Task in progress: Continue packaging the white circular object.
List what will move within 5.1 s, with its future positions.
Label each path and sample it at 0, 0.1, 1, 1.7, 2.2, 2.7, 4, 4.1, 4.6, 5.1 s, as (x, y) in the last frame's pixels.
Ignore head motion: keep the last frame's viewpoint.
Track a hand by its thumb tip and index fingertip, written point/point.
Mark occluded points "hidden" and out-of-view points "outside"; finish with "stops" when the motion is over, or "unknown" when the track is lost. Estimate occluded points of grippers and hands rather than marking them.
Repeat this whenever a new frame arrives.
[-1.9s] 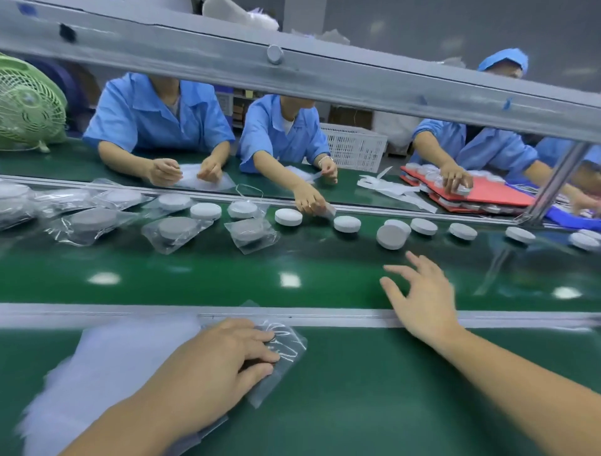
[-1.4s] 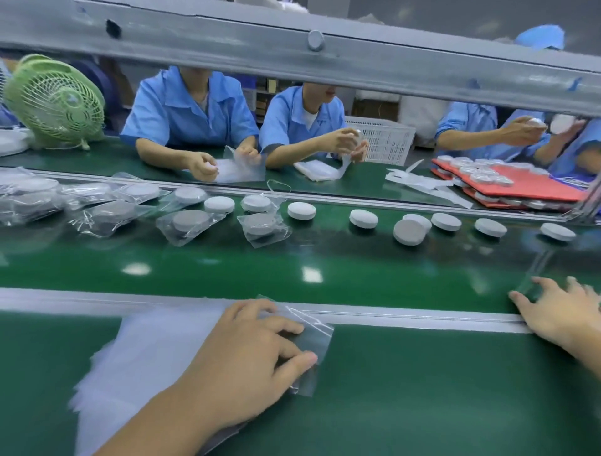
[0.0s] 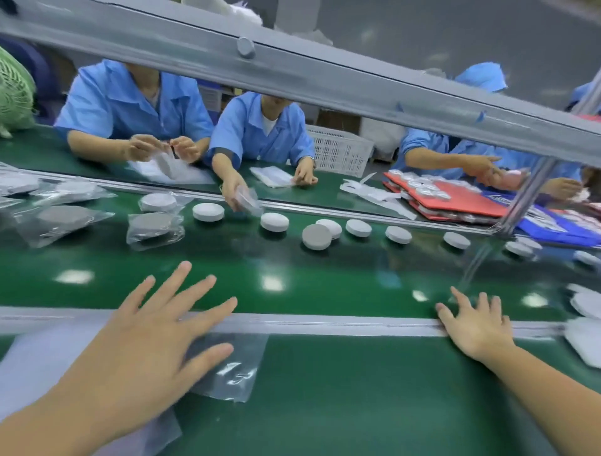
white round disc: hidden hidden hidden hidden hidden hidden hidden (425, 282) outside (239, 307)
clear plastic bag: (228, 365) (236, 360) (234, 370) (381, 375) (398, 363) (394, 362) (306, 355) (283, 363) (250, 442) (249, 302)
left hand: (227, 347)/(234, 311) (246, 365)/(245, 365) (229, 378)/(237, 359) (394, 376)/(386, 375) (412, 360)/(404, 365) (406, 367)/(398, 367) (305, 329)/(299, 334) (273, 335)/(274, 336) (291, 419)/(290, 383) (205, 328)/(200, 310)
right hand: (439, 304)/(453, 290) (435, 302)/(440, 287) (395, 300)/(400, 291) (403, 299)/(420, 285) (423, 293)/(438, 287) (429, 295)/(440, 291) (422, 254)/(420, 236) (398, 293)/(393, 275) (288, 428)/(288, 381) (257, 278)/(262, 280)

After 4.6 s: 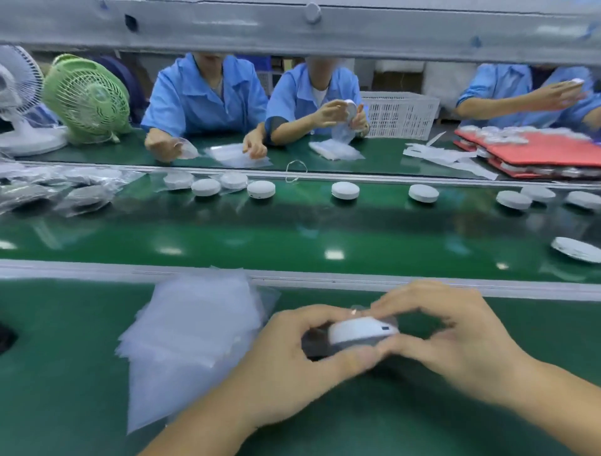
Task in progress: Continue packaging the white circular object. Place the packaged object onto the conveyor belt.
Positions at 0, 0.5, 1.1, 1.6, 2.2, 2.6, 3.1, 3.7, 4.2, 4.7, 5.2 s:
white round disc: (362, 333) (325, 250) (328, 186) stops
white round disc: (578, 249) (578, 249) (578, 249) (424, 229) (312, 307) (303, 284) (352, 197) (315, 187) stops
white round disc: hidden hidden hidden (533, 232) (533, 232) (533, 232) (533, 232) (498, 237) (349, 236) (277, 267) (332, 193)
clear plastic bag: (352, 334) (331, 246) (331, 188) stops
clear plastic bag: hidden hidden (270, 268) (275, 293) (275, 289) (304, 291) (340, 187) (318, 190) stops
clear plastic bag: hidden hidden hidden hidden hidden hidden (261, 288) (274, 301) (272, 287) (281, 273) (325, 192)
left hand: (374, 345)/(370, 320) (291, 277)/(286, 262) (295, 298)/(288, 305) (297, 325)/(302, 318) (296, 293)/(300, 301) (313, 285)/(317, 275) (271, 326)/(279, 308) (293, 344)/(292, 341) (287, 299)/(289, 300) (289, 270)/(287, 253) (276, 334)/(284, 320)
right hand: (373, 351)/(369, 317) (330, 237)/(335, 239) (426, 213)/(449, 212) (433, 240)/(425, 223) (356, 327)/(333, 322) (320, 348)/(311, 313) (368, 219)/(359, 220) (495, 250)/(501, 242) (369, 289)/(359, 275) (293, 290)/(288, 262) (358, 222)/(346, 219)

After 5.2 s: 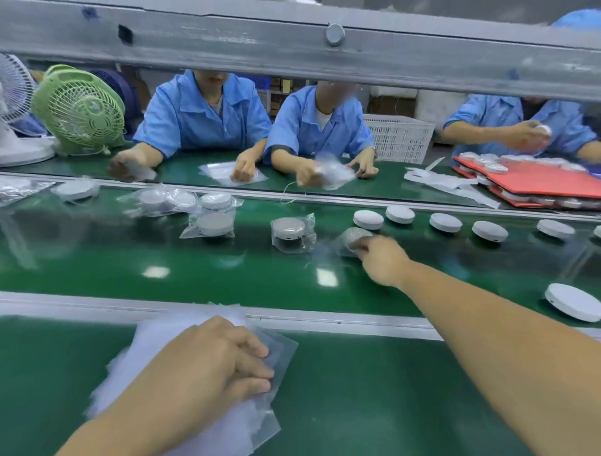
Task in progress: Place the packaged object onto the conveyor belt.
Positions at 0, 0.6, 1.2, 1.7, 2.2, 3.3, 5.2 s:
white round disc: (355, 241) (312, 238) stops
white round disc: (573, 302) (562, 293) (310, 369) (344, 242) (218, 210) stops
white round disc: hidden outside outside outside hidden (319, 371) (256, 240)
clear plastic bag: (349, 243) (311, 242) stops
clear plastic bag: (263, 367) (283, 374) (299, 375) (340, 244) (214, 213) stops
clear plastic bag: hidden hidden hidden (257, 378) (275, 385) (314, 350) (248, 241)
left hand: (276, 396)/(286, 379) (297, 384)/(294, 386) (335, 403)/(336, 342) (262, 342)/(255, 344) (283, 402)/(279, 405) (311, 328)/(301, 306) (299, 351)/(306, 342)
right hand: (364, 252)/(350, 248) (543, 293)/(558, 281) (323, 355)/(327, 345) (364, 242)/(345, 235) (512, 286)/(543, 275) (300, 350)/(297, 326) (349, 355)/(333, 346)

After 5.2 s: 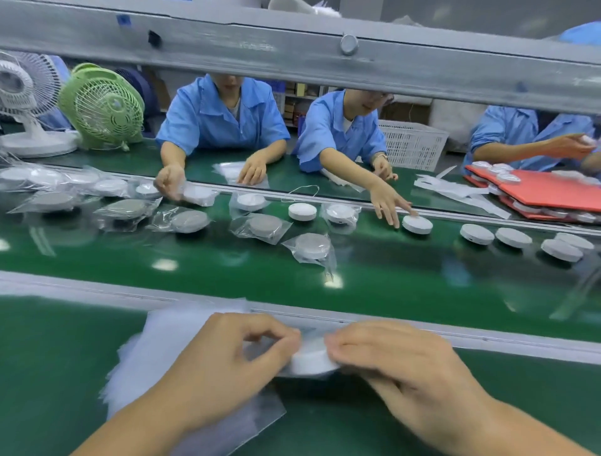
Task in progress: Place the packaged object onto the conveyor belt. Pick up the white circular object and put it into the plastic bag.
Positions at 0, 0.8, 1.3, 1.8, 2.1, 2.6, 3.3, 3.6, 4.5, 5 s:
white round disc: (312, 355) (354, 229) (337, 222) stops
white round disc: hidden hidden hidden hidden outside outside outside outside (592, 300) (509, 283)
clear plastic bag: (300, 355) (349, 230) (341, 226) stops
clear plastic bag: hidden (268, 335) (266, 327) (294, 339) (329, 359) outside outside outside (322, 343) (338, 341)
left hand: (301, 343)/(307, 336) (270, 362)/(273, 347) (281, 388)/(274, 395) (300, 363)/(302, 361) (293, 347)/(295, 344) (446, 339)/(453, 347) (496, 329)/(481, 340) (438, 309)/(423, 313) (335, 375)/(332, 380) (323, 350)/(326, 357)
right hand: (349, 351)/(333, 340) (370, 244)/(355, 238) (478, 266)/(529, 269) (495, 272)/(508, 271) (320, 343)/(317, 306) (470, 335)/(462, 319) (495, 341)/(484, 325) (439, 327)/(428, 322) (562, 282)/(562, 268) (499, 306)/(480, 288)

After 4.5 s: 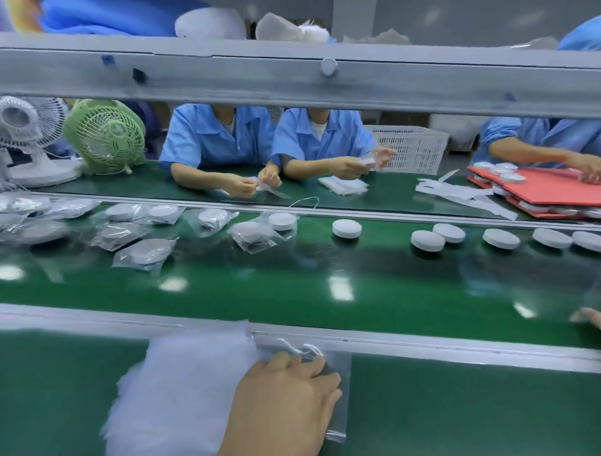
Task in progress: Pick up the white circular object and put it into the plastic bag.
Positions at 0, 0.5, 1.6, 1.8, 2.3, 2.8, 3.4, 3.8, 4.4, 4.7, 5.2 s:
white round disc: outside (513, 297) (317, 241) (306, 236) (136, 226) stops
white round disc: (427, 241) (427, 241) (427, 241) (427, 241) (427, 241) (330, 230) (318, 235) (265, 322) (261, 315) (314, 252) (305, 237)
clear plastic bag: (310, 381) (320, 375) (311, 239) (303, 236) (137, 227) stops
clear plastic bag: hidden hidden hidden hidden (296, 356) (289, 352) (259, 346) (240, 332) (275, 320) (315, 252) (304, 242)
clear plastic bag: hidden hidden hidden hidden hidden hidden hidden hidden hidden (259, 357) (266, 369)
left hand: (338, 400)/(336, 405) (325, 373)/(329, 381) unknown
right hand: (576, 285)/(575, 270) (509, 317)/(486, 299) (346, 243)/(334, 240) (335, 243)/(331, 239) (328, 264)/(333, 265) (343, 246)/(345, 245) (324, 251)/(329, 253) (316, 331)/(298, 332) (284, 324)/(286, 307) (333, 236)/(326, 236) (348, 272)/(345, 271)

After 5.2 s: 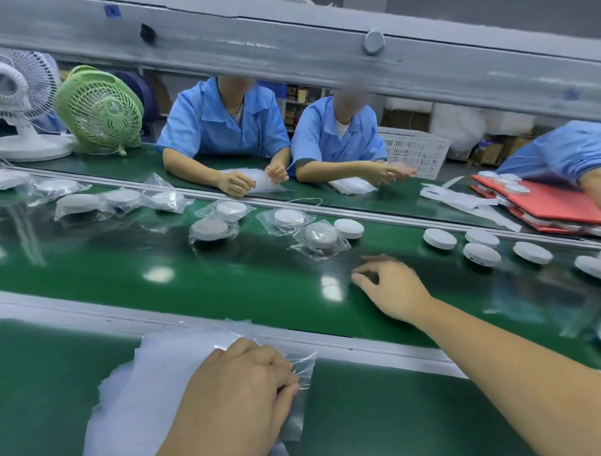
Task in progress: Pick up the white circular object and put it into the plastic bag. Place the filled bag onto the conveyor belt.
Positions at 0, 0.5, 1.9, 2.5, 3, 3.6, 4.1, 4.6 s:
white round disc: hidden hidden (336, 241) (312, 234) stops
white round disc: (482, 254) (482, 254) (482, 254) (482, 254) (385, 240) (351, 257) (302, 353) (292, 312)
clear plastic bag: (282, 390) (308, 404) (334, 245) (312, 238) stops
clear plastic bag: hidden hidden (263, 372) (275, 372) (273, 376) (261, 353) (280, 354) (293, 302)
left hand: (301, 419)/(295, 410) (302, 398)/(297, 405) (303, 425)/(303, 406) (297, 401)/(304, 431) (298, 398)/(297, 399) (276, 354)/(283, 357) (299, 343)/(300, 327) (280, 329)/(264, 295)
right hand: (354, 275)/(350, 274) (579, 333)/(581, 308) (356, 249)/(349, 252) (392, 254)/(399, 252) (360, 260)/(362, 265) (358, 265)/(357, 258) (323, 345)/(325, 344) (311, 293)/(309, 284)

